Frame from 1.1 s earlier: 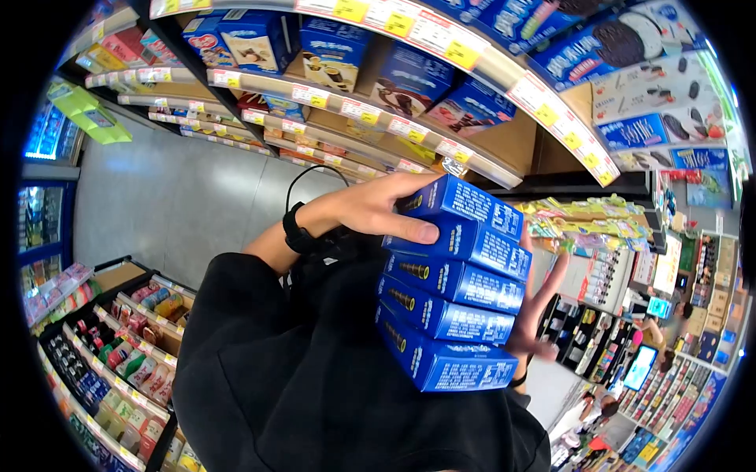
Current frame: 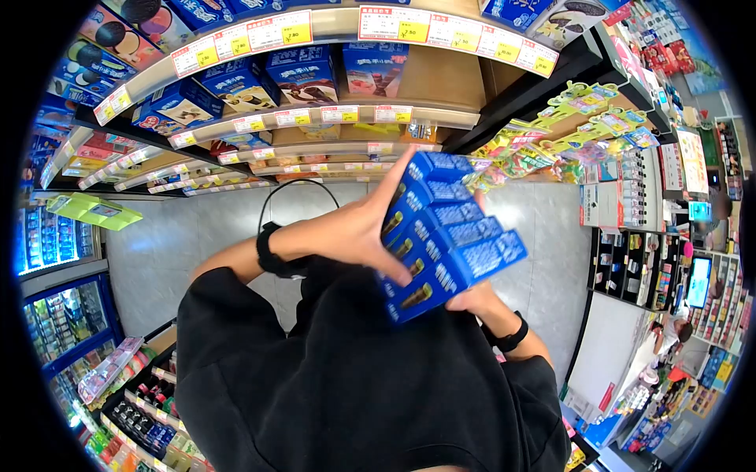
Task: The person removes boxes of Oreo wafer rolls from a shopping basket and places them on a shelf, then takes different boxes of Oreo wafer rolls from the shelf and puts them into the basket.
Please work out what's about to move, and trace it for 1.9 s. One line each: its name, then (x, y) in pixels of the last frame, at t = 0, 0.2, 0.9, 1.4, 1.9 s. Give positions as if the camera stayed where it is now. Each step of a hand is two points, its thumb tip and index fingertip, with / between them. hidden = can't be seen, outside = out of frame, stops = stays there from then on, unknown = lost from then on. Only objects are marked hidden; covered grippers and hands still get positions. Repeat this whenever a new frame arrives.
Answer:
stack of blue Oreo wafer roll boxes: (444, 236) (473, 204) (481, 150) (475, 117) (472, 108)
left hand: (404, 284)/(411, 146) (441, 243)/(428, 122) (463, 146)/(447, 95) (445, 99)/(437, 85) (446, 72)/(466, 80)
right hand: (447, 296)/(447, 212) (486, 252)/(466, 205) (491, 172)/(478, 152) (485, 111)/(480, 103) (485, 88)/(484, 83)

